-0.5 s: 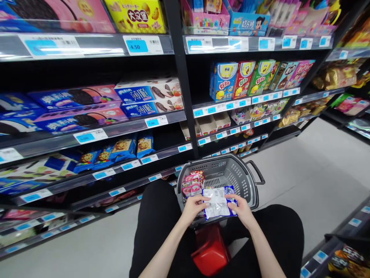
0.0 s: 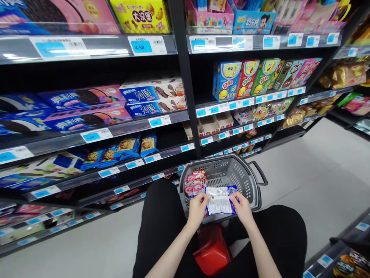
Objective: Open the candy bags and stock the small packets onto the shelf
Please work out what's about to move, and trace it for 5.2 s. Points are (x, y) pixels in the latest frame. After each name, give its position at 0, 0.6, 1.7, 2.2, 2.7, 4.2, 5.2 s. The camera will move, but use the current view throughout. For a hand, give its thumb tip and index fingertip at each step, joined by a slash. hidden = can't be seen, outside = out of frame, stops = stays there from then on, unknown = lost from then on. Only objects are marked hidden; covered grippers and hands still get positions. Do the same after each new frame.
left hand: (209, 196)/(209, 202) (209, 200)/(211, 198) (210, 197)/(209, 200) (208, 197)/(205, 191) (210, 198)/(205, 200) (214, 203)/(209, 203) (211, 202)/(206, 191)
right hand: (231, 196)/(231, 201) (239, 199)/(234, 198) (234, 198)/(233, 204) (229, 201)/(230, 198) (231, 198)/(234, 193) (234, 198)/(234, 197) (232, 201)/(238, 189)

